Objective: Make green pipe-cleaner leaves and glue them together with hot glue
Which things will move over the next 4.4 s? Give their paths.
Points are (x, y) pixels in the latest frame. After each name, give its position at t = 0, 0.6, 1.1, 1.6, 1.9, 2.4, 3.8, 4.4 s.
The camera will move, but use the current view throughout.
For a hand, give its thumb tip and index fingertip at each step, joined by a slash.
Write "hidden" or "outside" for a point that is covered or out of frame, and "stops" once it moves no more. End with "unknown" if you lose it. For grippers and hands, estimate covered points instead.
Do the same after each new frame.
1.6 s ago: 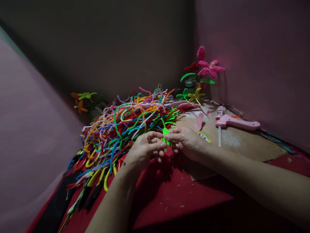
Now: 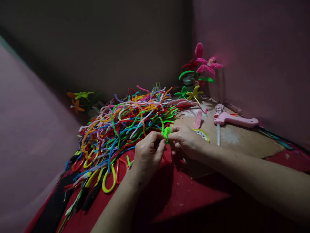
left hand: (164, 141)/(165, 142) (167, 143)/(167, 146) (168, 144)/(165, 148) (170, 143)/(163, 142) (168, 143)/(161, 138) (167, 145)/(160, 137) (165, 140)/(162, 145) (165, 143)/(164, 145)
right hand: (169, 141)/(170, 139) (170, 142)/(173, 142) (168, 143)/(170, 143) (166, 140)/(169, 141) (166, 134)/(168, 137) (162, 132)/(165, 136) (164, 139)/(164, 141) (166, 143)/(165, 144)

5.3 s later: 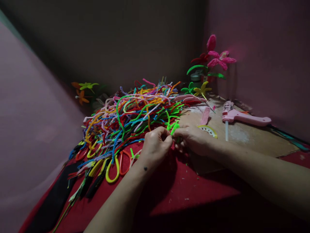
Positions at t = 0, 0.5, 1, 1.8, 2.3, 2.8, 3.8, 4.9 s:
green pipe-cleaner leaf: (173, 129) (174, 132) (172, 129) (173, 129) (168, 125) (169, 126) stops
left hand: (170, 137)/(171, 140) (172, 139)/(172, 141) (167, 137)/(170, 139) (170, 136)/(171, 137) (166, 134)/(167, 134) (168, 136)/(169, 136) stops
right hand: (175, 139)/(176, 142) (174, 139)/(175, 145) (173, 139)/(172, 139) (176, 138)/(177, 145) (169, 132)/(173, 131) (171, 132)/(177, 135) (173, 130)/(178, 135) (172, 129)/(178, 131)

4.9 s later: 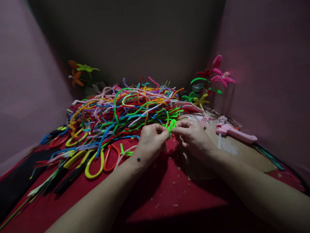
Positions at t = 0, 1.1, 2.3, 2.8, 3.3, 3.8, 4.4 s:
green pipe-cleaner leaf: (171, 126) (167, 129) (166, 133) (174, 120) (175, 122) (176, 120) (175, 124)
left hand: (169, 133)/(169, 136) (169, 124)/(167, 125) (169, 131)/(164, 138) (168, 125)/(165, 129) (176, 136)/(170, 142) (175, 132)/(171, 137) (170, 134)/(171, 139)
right hand: (172, 129)/(178, 132) (166, 136)/(168, 142) (165, 141)/(164, 147) (171, 127)/(173, 132) (172, 128)/(176, 134) (172, 125)/(174, 132) (171, 129)/(177, 136)

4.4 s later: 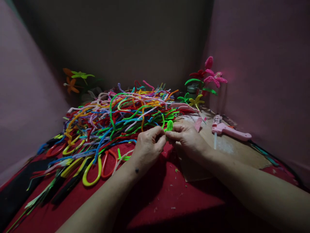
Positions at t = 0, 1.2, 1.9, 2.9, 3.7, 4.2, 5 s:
green pipe-cleaner leaf: (170, 127) (157, 135) (160, 133) (160, 133) (161, 138) (159, 139) (163, 134)
left hand: (165, 137)/(166, 142) (157, 125)/(153, 131) (162, 137)/(158, 141) (165, 137)/(159, 139) (162, 131)/(159, 136) (161, 134)/(160, 139) (165, 128)/(164, 133)
right hand: (166, 133)/(172, 139) (160, 142)/(163, 147) (163, 142)/(167, 147) (162, 144)/(162, 150) (160, 139)/(160, 150) (160, 142)/(165, 150) (161, 135)/(166, 144)

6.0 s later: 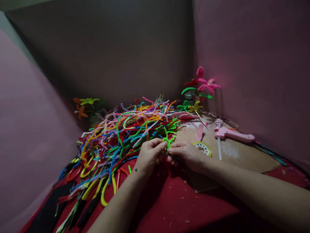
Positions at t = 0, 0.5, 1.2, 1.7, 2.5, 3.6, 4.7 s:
green pipe-cleaner leaf: (167, 144) (169, 150) (171, 143) (172, 142) (173, 141) (174, 141) (171, 142)
left hand: (167, 141)/(166, 148) (170, 143)/(169, 152) (171, 145)/(171, 148) (173, 149)/(170, 151) (172, 149)/(172, 151) (175, 151)/(173, 157) (173, 150)/(171, 156)
right hand: (167, 151)/(168, 157) (167, 140)/(168, 142) (171, 142)/(173, 144) (170, 144)/(175, 146) (169, 145)/(172, 147) (171, 147)/(173, 150) (171, 145)/(168, 149)

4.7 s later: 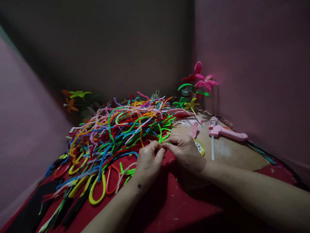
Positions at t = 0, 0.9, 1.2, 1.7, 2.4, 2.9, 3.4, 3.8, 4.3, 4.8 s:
green pipe-cleaner leaf: (164, 140) (165, 144) (167, 141) (167, 139) (165, 141) (167, 138) (155, 129) (183, 125) (186, 129) (187, 132)
left hand: (166, 149)/(163, 155) (165, 146)/(161, 156) (165, 146)/(163, 155) (166, 149)/(166, 148) (166, 146)/(164, 153) (167, 145)/(163, 151) (157, 136)/(156, 140) (183, 129)/(181, 134) (184, 129)/(184, 133) (160, 134)/(160, 138)
right hand: (164, 144)/(161, 148) (164, 139)/(165, 144) (164, 142)/(167, 146) (164, 141)/(168, 145) (165, 139)/(167, 147) (164, 141)/(165, 147) (161, 158)/(162, 164) (160, 175)/(166, 178) (158, 173)/(165, 175) (157, 189)/(167, 189)

